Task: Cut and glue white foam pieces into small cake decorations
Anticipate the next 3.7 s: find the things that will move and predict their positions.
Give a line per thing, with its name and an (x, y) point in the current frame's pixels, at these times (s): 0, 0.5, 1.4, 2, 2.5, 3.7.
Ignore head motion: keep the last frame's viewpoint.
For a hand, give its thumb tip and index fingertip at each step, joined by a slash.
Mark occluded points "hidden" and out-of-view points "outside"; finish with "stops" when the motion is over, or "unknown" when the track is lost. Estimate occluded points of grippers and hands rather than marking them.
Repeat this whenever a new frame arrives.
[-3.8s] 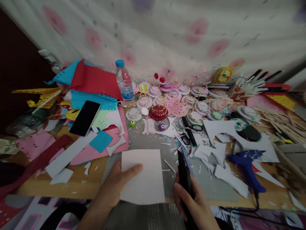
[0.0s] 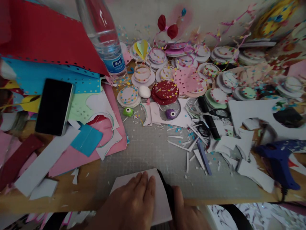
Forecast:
white foam square: (143, 197) (143, 196) (143, 179) (152, 194) (145, 184) (152, 176)
black utility knife: (167, 192) (165, 188) (194, 188) (206, 177) (225, 172) (187, 150)
left hand: (142, 202)/(157, 180) (142, 202)/(156, 181) (140, 163)/(137, 151) (139, 200)/(155, 173) (139, 198)/(138, 152) (137, 187)/(133, 158)
right hand: (170, 200)/(167, 194) (179, 212)/(167, 191) (187, 190)/(183, 179) (202, 179)/(198, 160) (215, 186)/(217, 179) (195, 163)/(191, 151)

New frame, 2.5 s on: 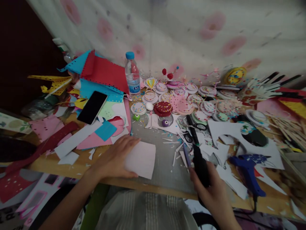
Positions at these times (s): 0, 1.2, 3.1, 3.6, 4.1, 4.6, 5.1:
white foam square: (141, 158) (146, 158) (154, 157) stops
black utility knife: (201, 167) (176, 147) (173, 132) stops
black marker with green end: (192, 130) (192, 130) (233, 131) (130, 159) (148, 165) (174, 174) (205, 203)
right hand: (189, 170)/(192, 168) (178, 156)/(176, 146) (263, 131)/(259, 128) (187, 133)/(190, 125) (203, 127)/(204, 125) (172, 173)/(170, 176) (196, 216)/(182, 201)

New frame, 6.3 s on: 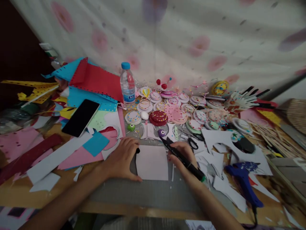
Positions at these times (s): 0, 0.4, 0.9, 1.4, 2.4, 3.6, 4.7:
black marker with green end: (184, 160) (168, 158) (169, 156) (168, 160) (165, 162) (162, 161) (168, 160)
left hand: (142, 183)/(140, 152) (139, 180)/(138, 150) stops
right hand: (170, 153)/(172, 148) (153, 151)/(153, 149) (154, 150)/(156, 148) (152, 150)/(157, 153) (151, 152)/(155, 155) (147, 157)/(152, 159) (152, 163)/(159, 166)

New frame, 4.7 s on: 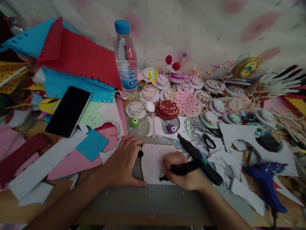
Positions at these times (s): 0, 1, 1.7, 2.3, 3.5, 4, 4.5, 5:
white foam square: (157, 164) (159, 171) (159, 171) (159, 171) (160, 171) stops
black marker with green end: (184, 168) (181, 183) (178, 182) (180, 182) (185, 182) (188, 183) (193, 178) (205, 190)
black marker cap: (140, 154) (144, 161) stops
left hand: (147, 188)/(144, 154) (153, 192)/(147, 163) (152, 193)/(146, 162) (154, 193)/(147, 163) (154, 194)/(147, 163) (154, 194)/(147, 163) (152, 193)/(147, 164) (152, 193)/(148, 163)
right hand: (164, 171)/(173, 176) (166, 168)/(166, 166) (163, 165)/(162, 165) (166, 164)/(165, 164) (171, 162)/(170, 163) (175, 164)/(175, 165) (180, 164)/(179, 164) (186, 170)/(186, 173)

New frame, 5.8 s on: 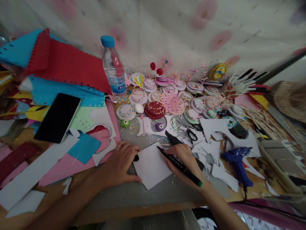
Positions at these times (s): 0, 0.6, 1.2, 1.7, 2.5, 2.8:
black marker with green end: (180, 166) (189, 178) (188, 179) (190, 193) (180, 210) (186, 181)
right hand: (168, 157)/(167, 156) (175, 164)/(173, 164) (175, 167)/(172, 167) (174, 176)/(170, 176) (170, 188)/(165, 193) (172, 167)/(169, 165)

